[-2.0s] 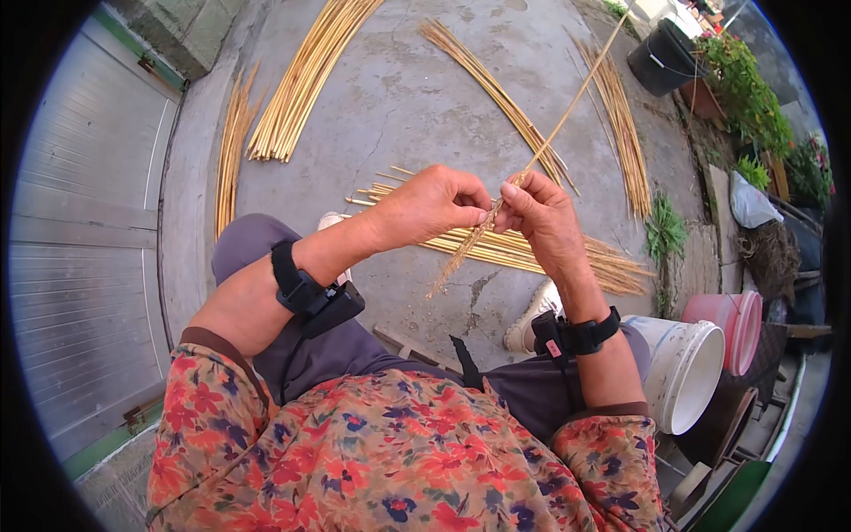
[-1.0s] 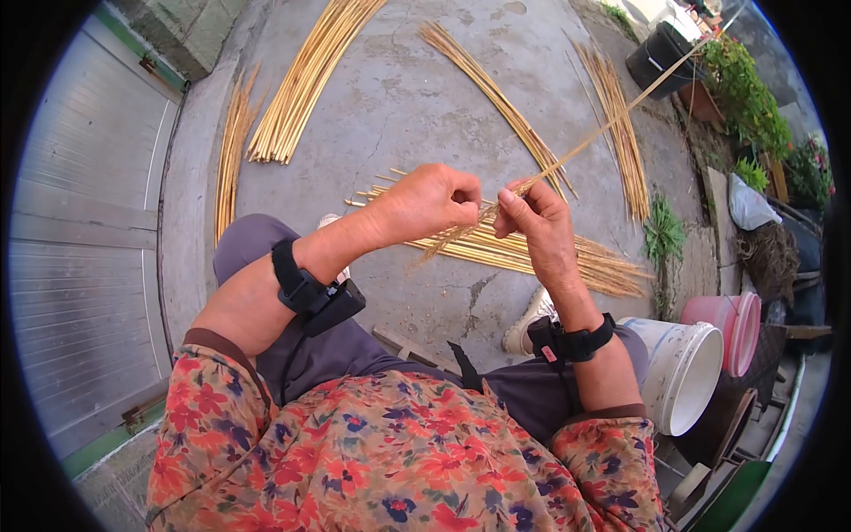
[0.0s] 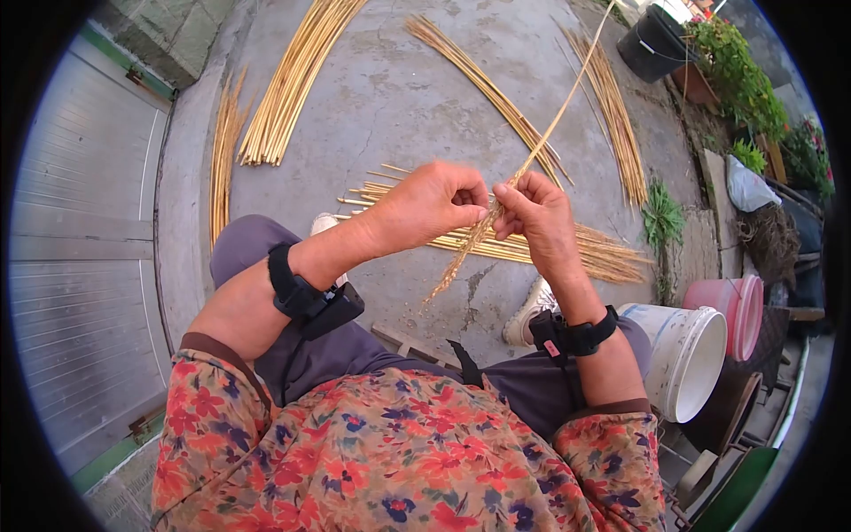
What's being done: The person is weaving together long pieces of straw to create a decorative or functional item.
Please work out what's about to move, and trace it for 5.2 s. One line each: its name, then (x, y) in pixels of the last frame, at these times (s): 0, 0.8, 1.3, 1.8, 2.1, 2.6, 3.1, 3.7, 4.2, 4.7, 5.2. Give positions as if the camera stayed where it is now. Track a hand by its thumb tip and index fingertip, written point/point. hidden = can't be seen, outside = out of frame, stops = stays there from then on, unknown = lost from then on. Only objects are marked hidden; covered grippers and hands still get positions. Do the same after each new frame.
straw stalk with seed head: (525, 166) (521, 169) (559, 162) (538, 163) (537, 163) (545, 165) (574, 169) (552, 164) (560, 165) (546, 165) (544, 167)
left hand: (484, 212)/(479, 210) (481, 211)/(479, 211) (477, 212)/(475, 209) (486, 216)/(483, 214) (482, 213)/(481, 211) (466, 196)/(462, 197) (475, 200)/(465, 204) (497, 215)/(494, 216) (496, 210)/(496, 211) (491, 220)/(490, 221) (482, 219)/(481, 221)
right hand: (499, 185)/(505, 196) (496, 189)/(501, 201) (541, 170)/(533, 180) (514, 177)/(516, 189) (513, 178)/(514, 192) (510, 187)/(506, 193) (557, 177)/(545, 180) (531, 186)/(520, 177) (536, 185)/(528, 183) (520, 186)/(517, 187) (514, 191)/(511, 190)

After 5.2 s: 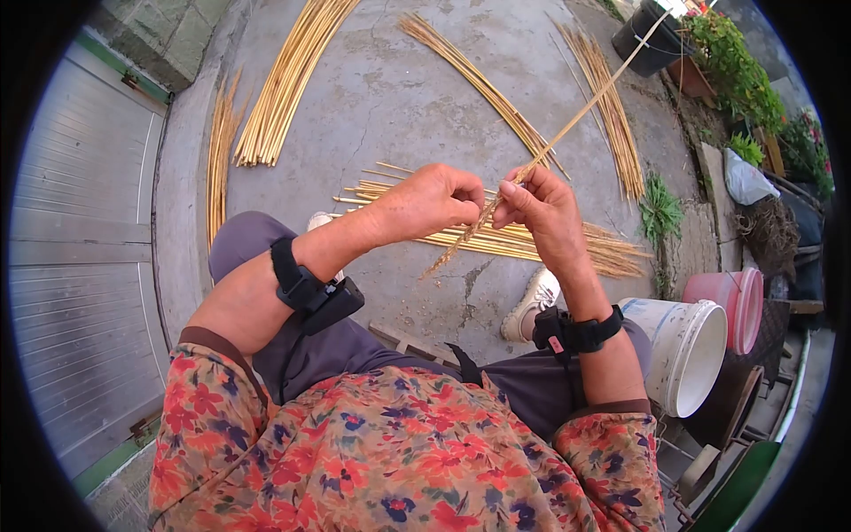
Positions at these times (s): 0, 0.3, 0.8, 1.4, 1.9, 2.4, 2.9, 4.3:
straw stalk with seed head: (536, 160) (543, 160) (566, 156) (539, 153) stops
left hand: (474, 214)/(473, 216) (469, 199)/(466, 208) (455, 194)/(449, 200) (475, 207)/(477, 206) (475, 209)/(474, 208) (474, 214)/(471, 210) (468, 205)/(467, 206) (465, 204)/(466, 203)
right hand: (505, 184)/(503, 184) (509, 180)/(506, 179) (541, 162)/(535, 162) (514, 169)/(513, 177) (504, 175)/(509, 185) (499, 177)/(509, 190) (505, 174)/(508, 185) (499, 172)/(502, 177)

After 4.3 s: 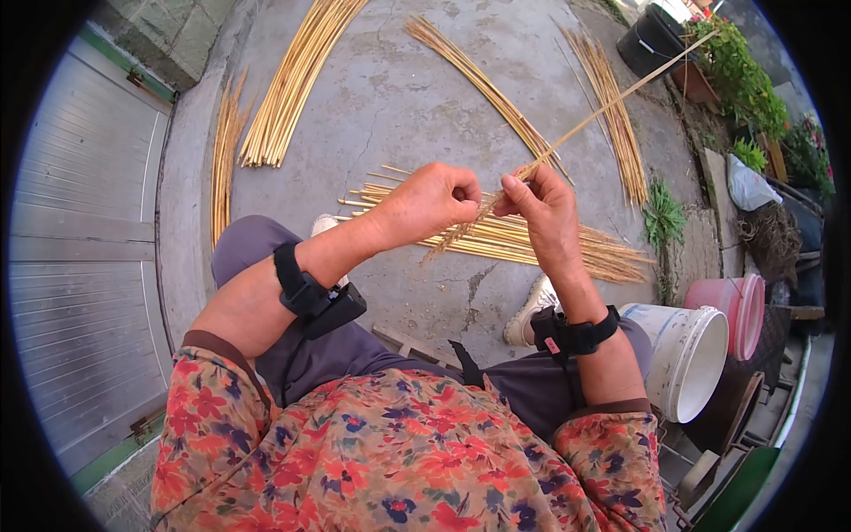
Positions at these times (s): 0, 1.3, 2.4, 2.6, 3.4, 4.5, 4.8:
straw stalk with seed head: (539, 161) (501, 100) (493, 65) (494, 64) (516, 87) (508, 78) (515, 78)
left hand: (471, 210)/(472, 208) (492, 145)/(495, 150) (498, 114)/(501, 116) (496, 116)/(499, 117) (505, 134)/(502, 134) (503, 127)/(505, 124) (510, 130)/(510, 127)
right hand: (505, 178)/(508, 184) (529, 161)/(516, 160) (520, 132)/(505, 141) (520, 133)/(507, 141) (513, 141)/(511, 130) (525, 156)/(525, 146) (523, 148)/(525, 137)

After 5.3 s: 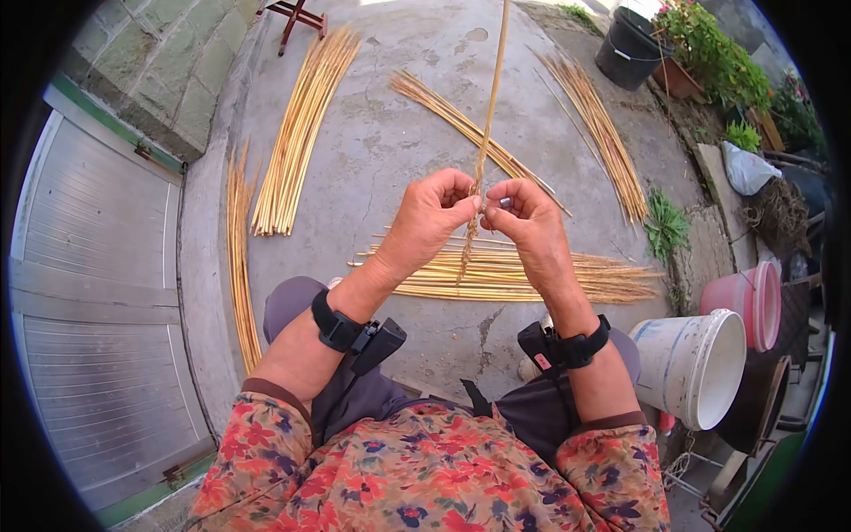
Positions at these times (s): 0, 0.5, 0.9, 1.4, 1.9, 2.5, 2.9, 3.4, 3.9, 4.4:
straw stalk with seed head: (483, 152) (457, 135) (468, 146) (477, 151) (461, 144) (461, 149) (473, 157) (483, 161) (431, 139) (458, 154)
left hand: (480, 202)/(478, 198) (465, 191)/(469, 185) (469, 199)/(474, 193) (474, 202)/(477, 196) (464, 199)/(469, 192) (465, 205)/(472, 199) (470, 210)/(475, 203) (478, 210)/(483, 208) (444, 189)/(448, 187) (457, 201)/(452, 200)
right hand: (488, 210)/(488, 198) (486, 245)/(484, 238) (489, 212)/(492, 196) (485, 208)/(491, 190) (489, 221)/(490, 212) (483, 216)/(490, 198) (485, 217)/(489, 200) (485, 220)/(489, 200) (482, 246)/(483, 235) (470, 220)/(475, 209)

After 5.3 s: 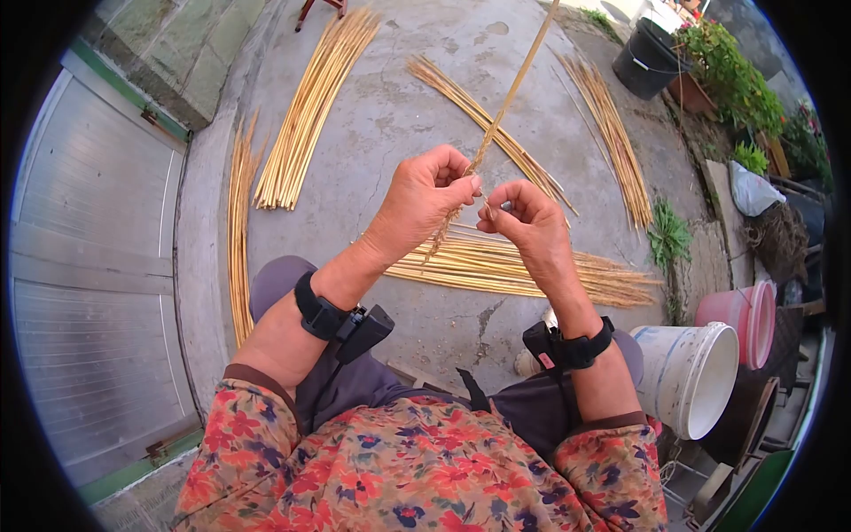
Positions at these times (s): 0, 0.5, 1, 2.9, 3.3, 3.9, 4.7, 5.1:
straw stalk with seed head: (487, 141) (489, 146) (487, 151) (494, 158) (506, 170) (454, 130) (482, 144) (472, 138)
left hand: (478, 180)/(472, 182) (478, 188)/(471, 189) (475, 191)/(468, 192) (479, 199)/(472, 200) (481, 209)/(474, 206) (454, 168)/(453, 168) (479, 182)/(477, 182) (470, 179)/(468, 181)
right hand: (499, 208)/(498, 200) (485, 210)/(490, 195) (486, 209)/(485, 199) (489, 214)/(490, 208) (489, 215)/(491, 211) (482, 295)/(480, 283) (498, 217)/(499, 203) (503, 219)/(500, 205)

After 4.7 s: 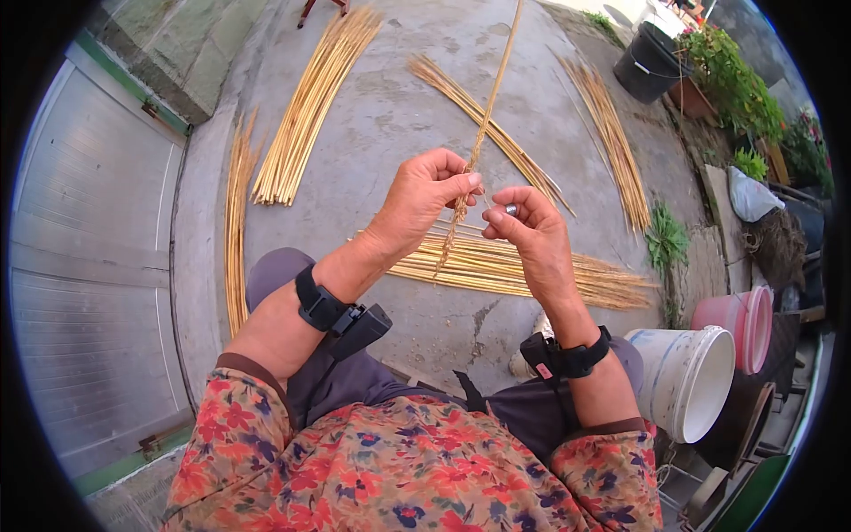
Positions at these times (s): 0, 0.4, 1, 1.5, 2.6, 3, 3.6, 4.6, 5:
straw stalk with seed head: (479, 140) (468, 134) (477, 140) (516, 179) (526, 194) (527, 191) (518, 189) (530, 191) (563, 187)
left hand: (475, 178)/(473, 178) (466, 174)/(464, 176) (474, 178)/(470, 178) (492, 214)/(494, 226) (484, 235)/(486, 243) (475, 237)/(478, 233) (471, 234)/(473, 234) (462, 227)/(462, 232) (446, 223)/(437, 227)
right hand: (493, 213)/(495, 199) (499, 215)/(496, 201) (495, 216)/(495, 202) (516, 194)/(499, 191) (524, 195)/(513, 196) (515, 199)/(507, 198) (502, 200)/(497, 200) (495, 211)/(493, 205) (546, 193)/(539, 188)

